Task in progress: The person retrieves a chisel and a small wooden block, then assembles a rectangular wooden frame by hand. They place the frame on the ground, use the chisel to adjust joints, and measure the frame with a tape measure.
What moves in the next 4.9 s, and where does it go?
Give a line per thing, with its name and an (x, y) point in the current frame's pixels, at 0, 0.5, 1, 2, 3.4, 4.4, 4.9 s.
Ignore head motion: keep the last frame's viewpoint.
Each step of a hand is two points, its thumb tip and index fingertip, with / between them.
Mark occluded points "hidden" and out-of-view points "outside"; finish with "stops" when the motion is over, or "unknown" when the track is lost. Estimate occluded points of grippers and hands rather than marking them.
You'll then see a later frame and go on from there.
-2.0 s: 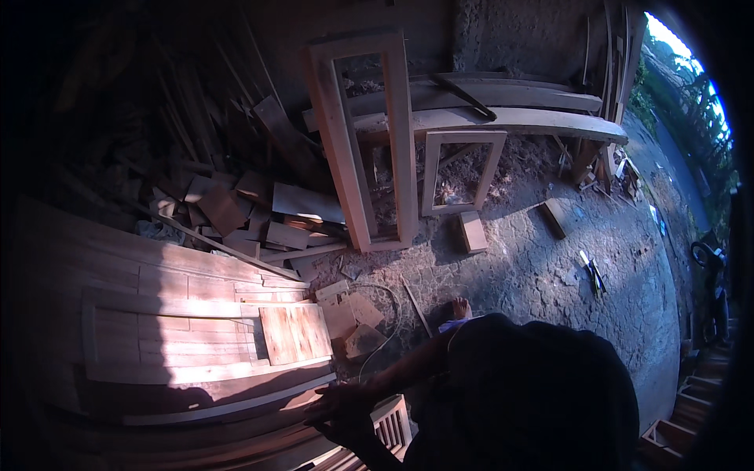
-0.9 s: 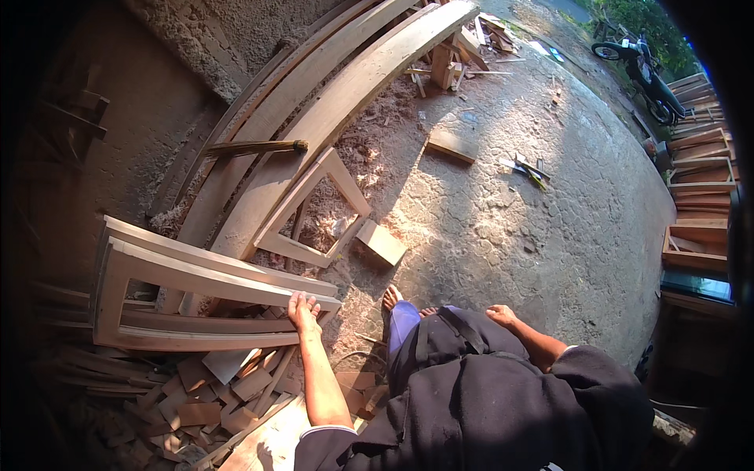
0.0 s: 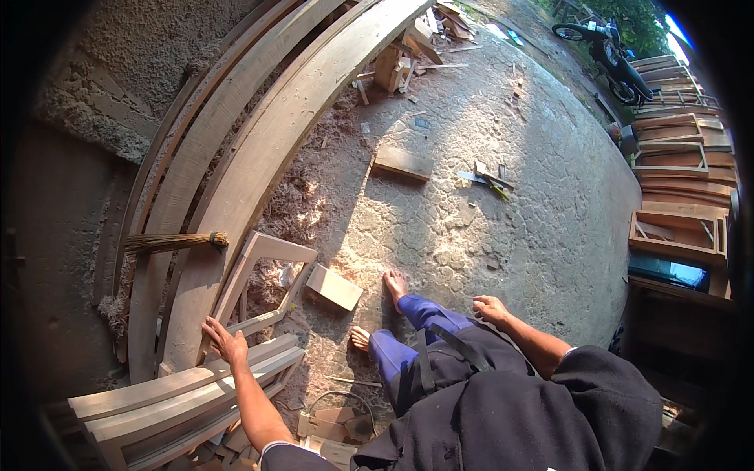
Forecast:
small wooden frame: (262, 286) (289, 307) (276, 298) (310, 252) (339, 218) (336, 171) (332, 177)
flat wooden block: (403, 164) (403, 164) (403, 164) (403, 164) (403, 164) (393, 164) (372, 178)
left hand: (238, 332)/(206, 317) (271, 355)/(263, 344) (266, 347)/(252, 348) (295, 296)/(279, 293) (357, 203)/(345, 165) (349, 181)/(329, 181) (340, 180)/(325, 177)
right hand: (475, 304)/(473, 301) (442, 300)/(440, 294) (452, 283)/(449, 282) (417, 252)/(413, 250) (363, 196)/(360, 188) (418, 182)/(406, 157) (391, 187)/(390, 168)

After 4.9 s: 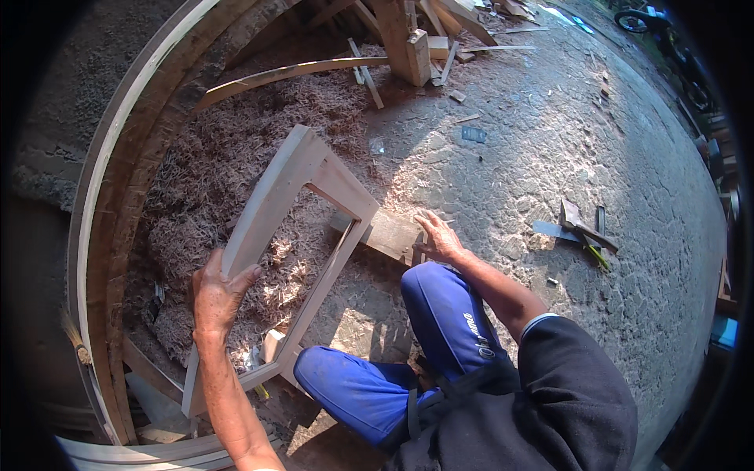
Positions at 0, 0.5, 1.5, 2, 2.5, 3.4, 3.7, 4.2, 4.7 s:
small wooden frame: (277, 247) (295, 244) (278, 261) (264, 267) (261, 271) (259, 264) (263, 256) (266, 247) (265, 254)
hatchet: (584, 226) (584, 226) (568, 226) (451, 231) (404, 254) (368, 247) (361, 248) (359, 237) (367, 249)
left hand: (254, 269)/(232, 261) (247, 261)/(227, 247) (257, 248)/(229, 244) (243, 242)/(218, 256) (240, 235)/(218, 247) (230, 253)/(207, 264) (229, 246)/(206, 261) (225, 239)/(203, 256) (227, 245)/(200, 257)
right hand: (416, 249)/(416, 215) (556, 256)/(561, 240) (563, 235)/(572, 233) (453, 260)/(462, 242) (412, 269)/(418, 257) (382, 262)/(383, 247) (379, 262)/(376, 249) (375, 257)/(375, 240) (385, 266)/(384, 251)

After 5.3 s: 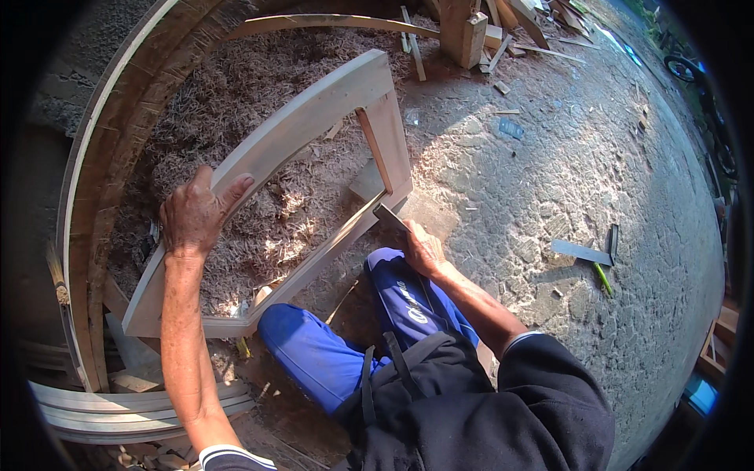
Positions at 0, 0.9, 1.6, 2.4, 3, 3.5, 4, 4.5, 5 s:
small wooden frame: (283, 198) (250, 236) (242, 256) (236, 258) (246, 250) (251, 250) (253, 250) (256, 249) (272, 241)
hatchet: (392, 219) (406, 221) (293, 310) (287, 320) (295, 326) (294, 327) (293, 326) (291, 332) (289, 330)
left hand: (250, 179)/(211, 189) (247, 216)/(216, 227) (144, 344)/(142, 330) (155, 324)/(162, 312) (162, 325)/(171, 312) (160, 324)/(169, 310) (160, 328)/(165, 313) (161, 326)/(168, 313) (166, 335)/(171, 323)
right hand: (402, 238)/(403, 224) (407, 244)/(414, 237) (308, 323)/(299, 307) (301, 329)/(296, 316) (312, 328)/(310, 317) (312, 329)/(306, 317) (311, 323)/(309, 314) (306, 328)/(300, 320) (307, 332)/(304, 323)

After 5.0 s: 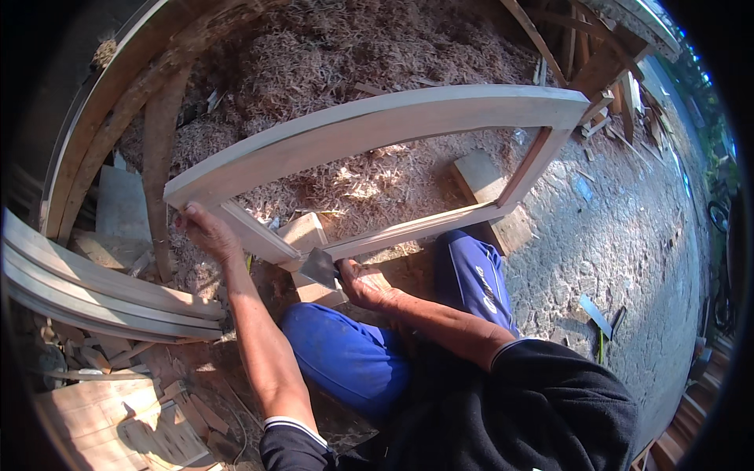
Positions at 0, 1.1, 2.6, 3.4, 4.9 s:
small wooden frame: (377, 165) (483, 146) (498, 137) (514, 141) (461, 365)
wooden frame rail: hidden (386, 235) (399, 228) (408, 227) (408, 227)
hatchet: (323, 270) (494, 230) (489, 220) (544, 273) (552, 274)
left hand: (187, 203)/(193, 196) (516, 116)/(468, 91) (513, 96)/(459, 76) (536, 131)/(506, 101) (274, 262)/(270, 266)
right hand: (343, 280)/(344, 269) (481, 246)/(489, 234) (483, 232)/(486, 222) (528, 273)/(535, 277) (532, 212)/(529, 205)

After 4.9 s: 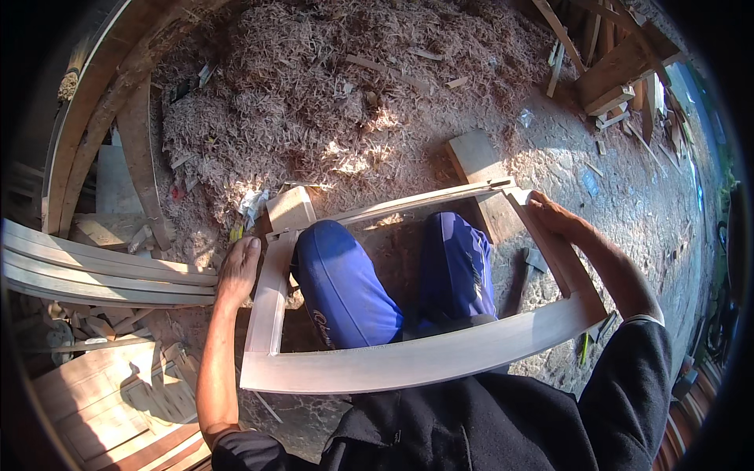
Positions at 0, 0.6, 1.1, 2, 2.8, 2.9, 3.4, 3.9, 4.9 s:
small wooden frame: (430, 353) (443, 350) (402, 311) (379, 270) (391, 253) (388, 256) (376, 254) (368, 208) (392, 185)
wooden frame rail: (395, 206) (395, 206) (395, 206) (392, 208) (391, 109) (381, 95) (364, 103) stops
left hand: (255, 241)/(254, 243) (268, 224)/(278, 227) (135, 182)/(151, 193) (60, 236)/(75, 224) (71, 271)/(85, 260) (70, 283)/(86, 273) (69, 300)/(78, 289) (59, 245)/(80, 233) (163, 210)/(181, 214)
right hand: (529, 202)/(527, 193) (534, 175)/(536, 157) (562, 70)/(562, 42) (511, 174)/(496, 185) (515, 101)/(500, 96) (505, 91)/(491, 88) (493, 95)/(483, 96) (581, 104)/(567, 86) (538, 145)/(535, 120)

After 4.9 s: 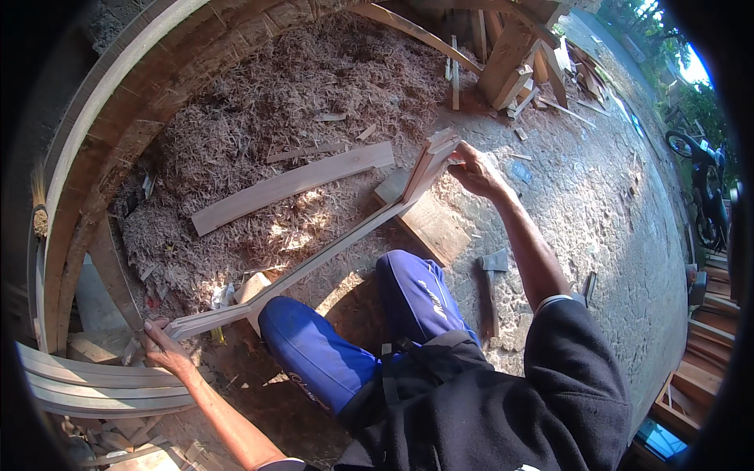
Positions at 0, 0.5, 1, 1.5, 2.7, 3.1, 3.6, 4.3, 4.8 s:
left hand: (146, 322)/(163, 323) (151, 318)/(171, 320) (153, 316)/(173, 318) (214, 261)/(204, 283) (175, 305)/(173, 318) (204, 279)/(189, 270) (193, 299)/(177, 283) (254, 322)/(234, 300) (361, 386)/(351, 370)
right hand: (449, 165)/(440, 143) (357, 152)/(373, 157) (380, 133)/(405, 130) (400, 130)/(424, 134) (391, 148)/(405, 145) (391, 137)/(400, 136) (383, 145)/(407, 145) (389, 229)/(384, 205) (428, 333)/(413, 320)

